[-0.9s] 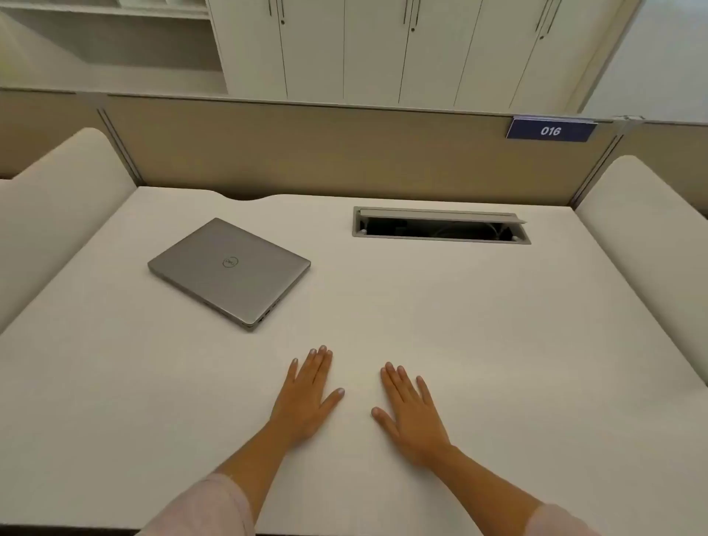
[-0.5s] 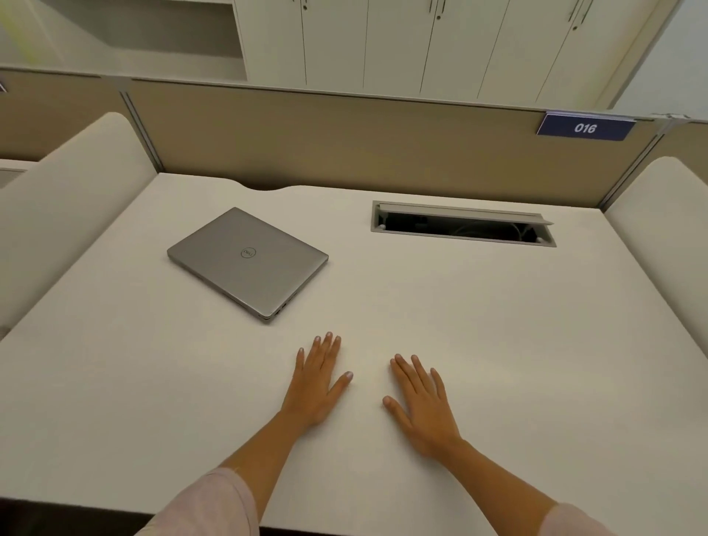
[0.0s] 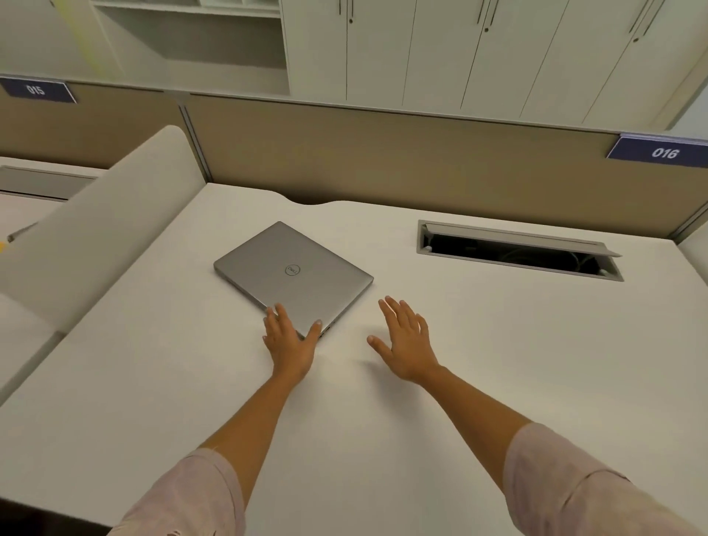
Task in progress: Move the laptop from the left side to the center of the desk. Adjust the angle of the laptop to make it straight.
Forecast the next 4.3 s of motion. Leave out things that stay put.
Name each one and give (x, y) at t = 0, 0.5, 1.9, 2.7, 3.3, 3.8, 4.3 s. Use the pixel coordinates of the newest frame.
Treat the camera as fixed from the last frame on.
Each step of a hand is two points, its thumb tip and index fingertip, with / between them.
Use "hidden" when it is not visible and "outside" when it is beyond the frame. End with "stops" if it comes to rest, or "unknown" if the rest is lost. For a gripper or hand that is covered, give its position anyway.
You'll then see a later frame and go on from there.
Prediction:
closed silver Dell laptop: (292, 273) (288, 271) (339, 314) (417, 351) stops
left hand: (318, 321)/(277, 304) (288, 301)/(248, 297) (327, 298)/(302, 332) (416, 330)/(367, 325) (399, 346)/(361, 306) (350, 366)/(323, 373) (352, 377)/(336, 408)
right hand: (371, 334)/(383, 301) (341, 292)/(364, 275) (385, 361)/(414, 341) (423, 427)/(458, 434) (469, 328)/(483, 337) (461, 324)/(479, 299) (456, 324)/(476, 300)

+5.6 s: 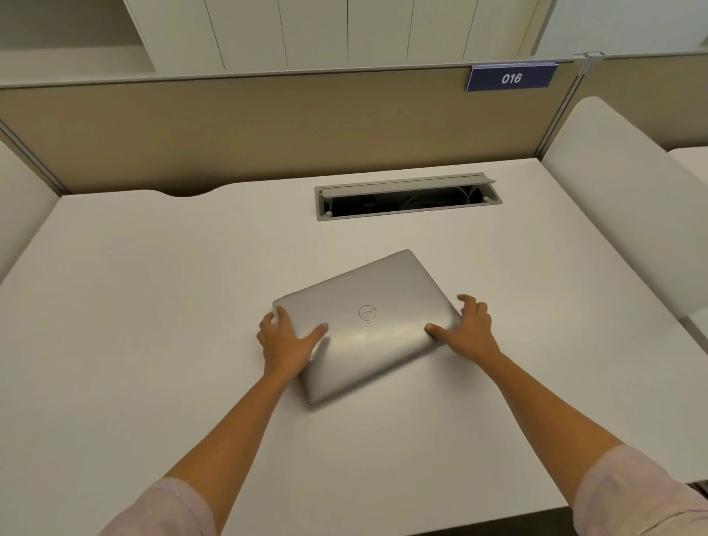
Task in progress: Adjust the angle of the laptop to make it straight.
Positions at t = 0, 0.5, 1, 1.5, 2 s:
left hand: (325, 323)/(279, 308) (358, 387)/(339, 341) (338, 379)/(333, 340) (323, 365)/(323, 326) (328, 359)/(326, 341)
right hand: (426, 326)/(456, 299) (421, 352)/(425, 304) (413, 352)/(421, 309) (403, 352)/(416, 316) (412, 350)/(396, 330)

